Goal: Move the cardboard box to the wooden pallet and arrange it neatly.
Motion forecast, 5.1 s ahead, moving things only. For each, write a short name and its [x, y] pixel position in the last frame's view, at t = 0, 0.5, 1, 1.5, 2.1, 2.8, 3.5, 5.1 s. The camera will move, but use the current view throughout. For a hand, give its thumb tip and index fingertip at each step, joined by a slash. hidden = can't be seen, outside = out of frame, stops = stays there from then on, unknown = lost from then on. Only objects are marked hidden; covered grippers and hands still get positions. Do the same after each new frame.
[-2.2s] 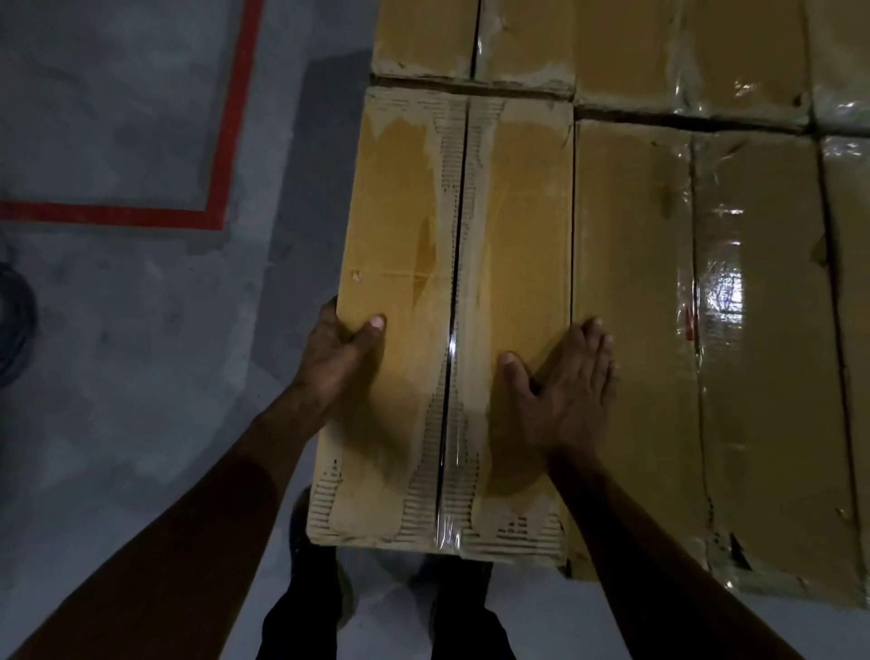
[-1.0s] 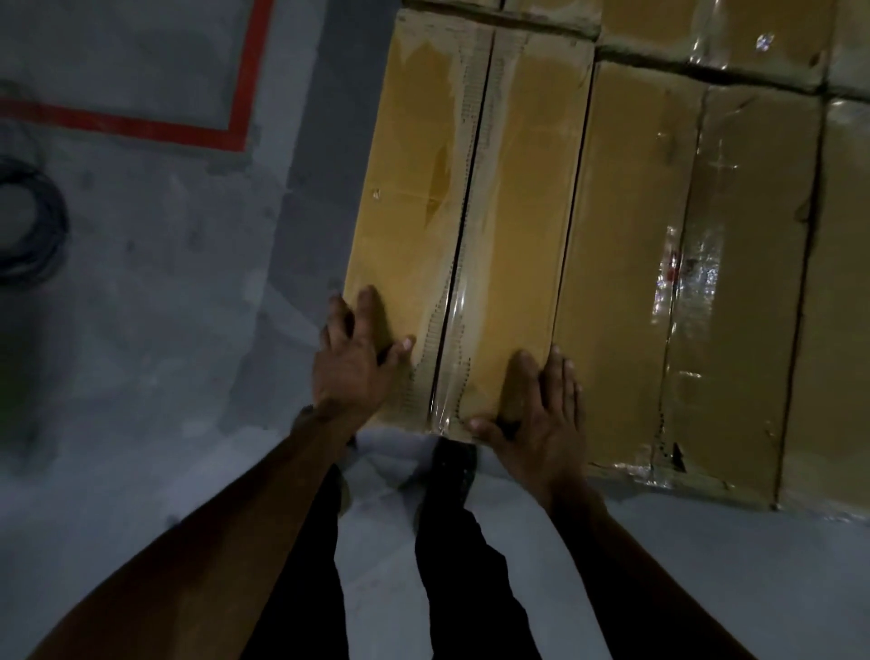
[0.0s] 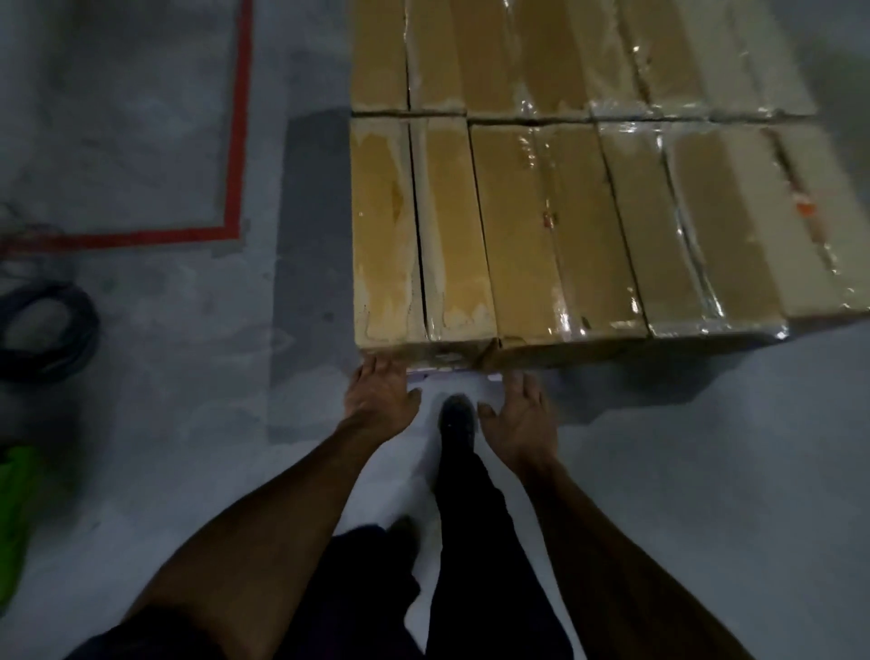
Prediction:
left hand: [418, 385]/[396, 357] [539, 580]/[515, 507] outside outside outside outside outside unknown
right hand: [480, 400]/[508, 369] outside/[755, 635] outside outside outside outside outside unknown

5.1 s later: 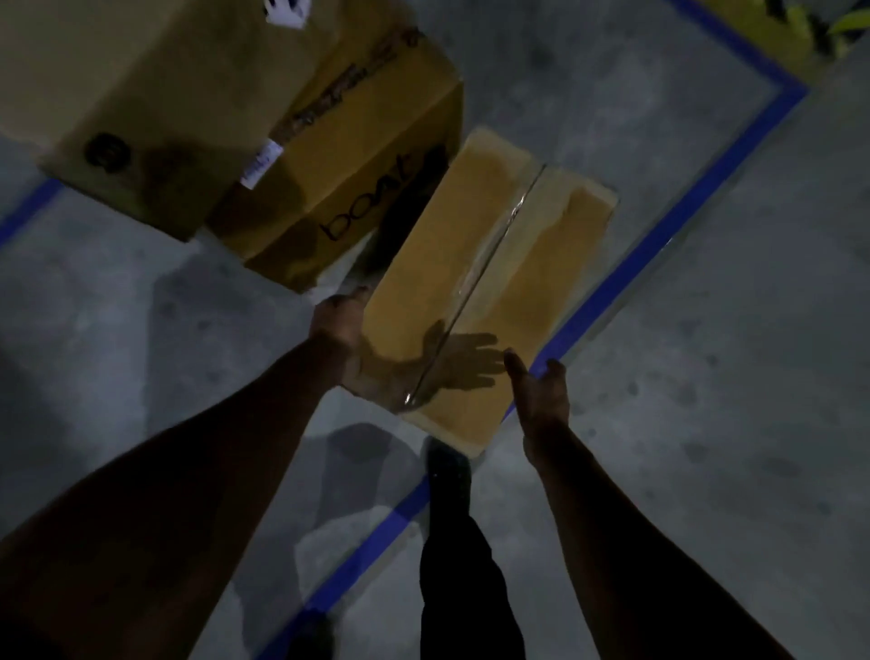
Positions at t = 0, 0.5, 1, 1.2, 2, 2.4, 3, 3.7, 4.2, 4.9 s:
brown cardboard box with clear tape: hidden hidden [485, 298] [464, 331] [304, 474] outside outside outside outside outside

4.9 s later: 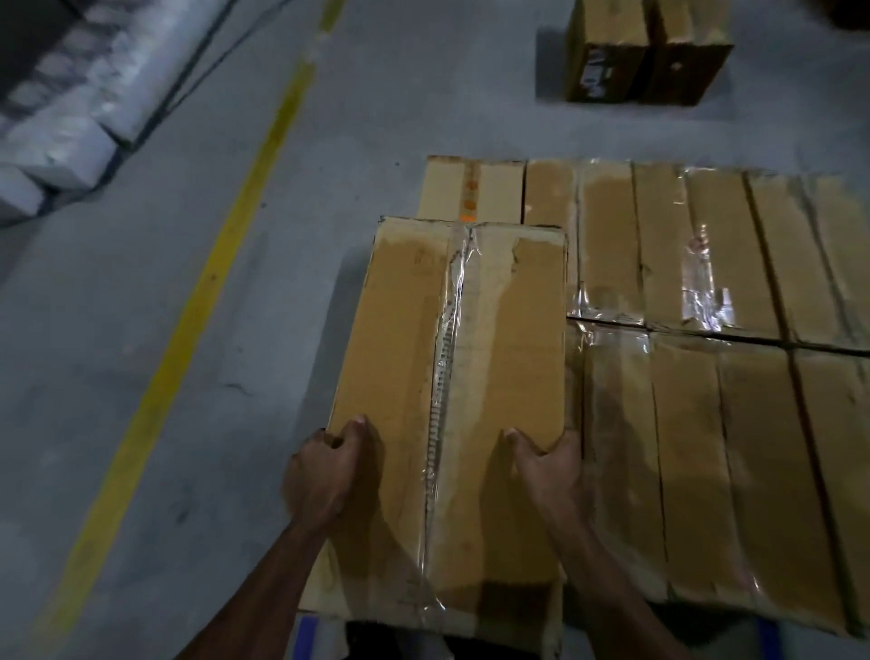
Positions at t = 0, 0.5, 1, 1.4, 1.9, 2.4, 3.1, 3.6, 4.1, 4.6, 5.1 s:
brown cardboard box with clear tape: [442, 415] [428, 399] [414, 446] [412, 454] [412, 435] [409, 399] [402, 348] [407, 342] [405, 343] [402, 347] [399, 351]
left hand: [353, 415]/[338, 452] [370, 440]/[340, 428] [342, 525]/[337, 524] [326, 520]/[327, 512] [326, 519]/[332, 518] [348, 426]/[351, 431] [378, 358]/[364, 355] [386, 358]/[366, 351] [387, 367]/[366, 360] [384, 370]/[363, 365] [382, 370]/[362, 366]
right hand: [506, 428]/[542, 424] [484, 456]/[533, 421] [482, 537]/[526, 492] [484, 547]/[523, 503] [475, 537]/[500, 499] [405, 400]/[429, 364] [367, 252]/[404, 245] [380, 255]/[413, 242] [376, 260]/[410, 250] stops

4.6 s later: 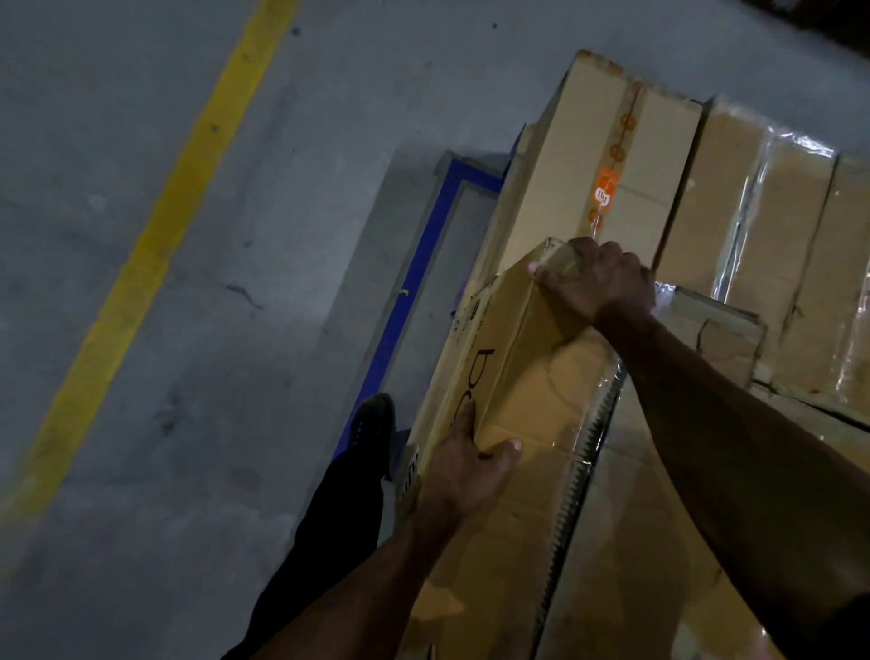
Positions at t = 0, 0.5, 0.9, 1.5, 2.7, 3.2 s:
brown cardboard box with clear tape: [591, 456] [581, 456] [576, 452] [571, 523] [590, 607] [585, 612]
left hand: [520, 438]/[471, 396] [517, 435]/[468, 395] [516, 434]/[469, 395] [472, 492]/[451, 469] [422, 598]/[424, 590] outside/[440, 656]
right hand: [531, 269]/[570, 249] [531, 266]/[568, 251] [530, 266]/[567, 245] [587, 522]/[621, 488] outside/[675, 642] outside

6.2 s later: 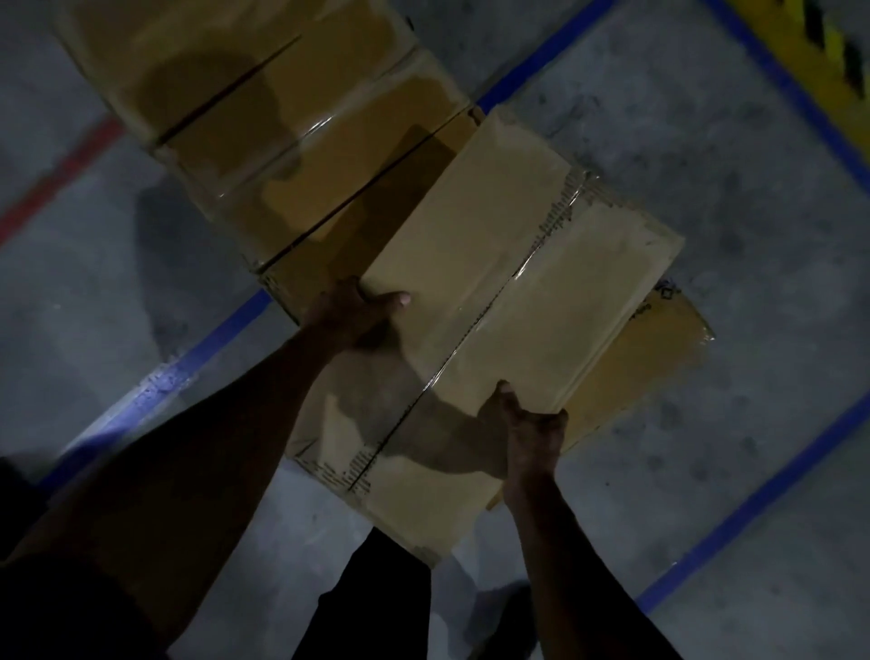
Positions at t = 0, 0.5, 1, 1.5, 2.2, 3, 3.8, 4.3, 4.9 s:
pale beige cardboard box: [483, 327] [434, 462] outside hidden hidden outside outside outside outside
left hand: [414, 291]/[368, 289] [322, 401]/[303, 419] unknown

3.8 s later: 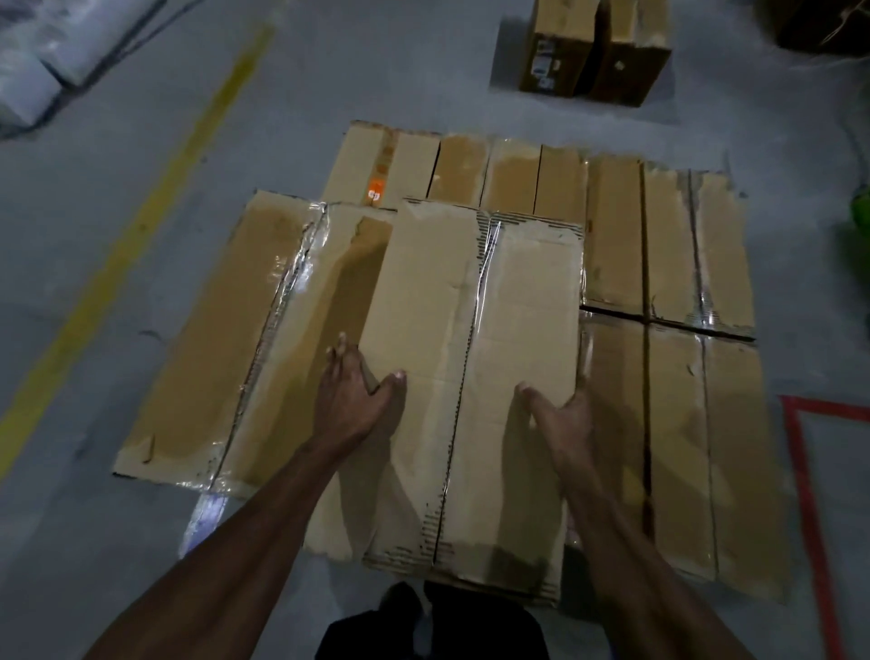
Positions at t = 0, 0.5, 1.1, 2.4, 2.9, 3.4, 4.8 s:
pale beige cardboard box: [462, 388] [454, 354] [454, 357] [454, 357] [452, 364] [447, 386] [481, 348]
left hand: [397, 368]/[342, 333] [408, 357]/[360, 327] [405, 336]/[370, 304] [402, 307]/[375, 276] [394, 352]/[375, 315] [335, 514]/[338, 444] [388, 465]/[393, 434]
right hand: [522, 384]/[556, 379] [505, 370]/[535, 366] [477, 313]/[520, 284] [440, 246]/[459, 224] [457, 426]/[478, 393] [449, 533]/[468, 465] [476, 569]/[502, 567]

